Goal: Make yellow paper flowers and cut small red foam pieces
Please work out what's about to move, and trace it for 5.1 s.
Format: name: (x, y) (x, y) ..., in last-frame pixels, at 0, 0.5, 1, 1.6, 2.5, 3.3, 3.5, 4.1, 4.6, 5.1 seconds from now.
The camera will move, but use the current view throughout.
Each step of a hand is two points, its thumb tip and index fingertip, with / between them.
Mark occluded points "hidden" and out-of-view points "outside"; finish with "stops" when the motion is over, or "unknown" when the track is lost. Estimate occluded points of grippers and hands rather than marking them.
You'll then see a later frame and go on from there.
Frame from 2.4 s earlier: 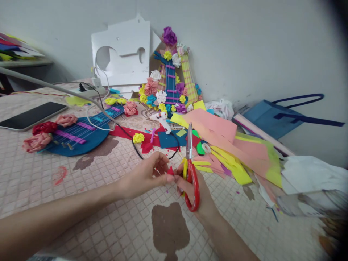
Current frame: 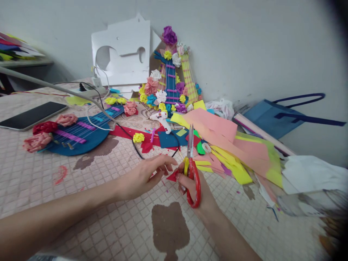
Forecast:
left hand: (164, 172)/(177, 168) (164, 174)/(170, 177) (171, 176)/(168, 175) (170, 175)/(165, 175) (170, 176)/(164, 175) (175, 177)/(168, 181) stops
right hand: (176, 175)/(181, 172) (174, 176)/(179, 173) (175, 176)/(178, 173) (179, 167)/(179, 171) (178, 167)/(179, 172) (172, 174)/(178, 174) (176, 170)/(179, 171) stops

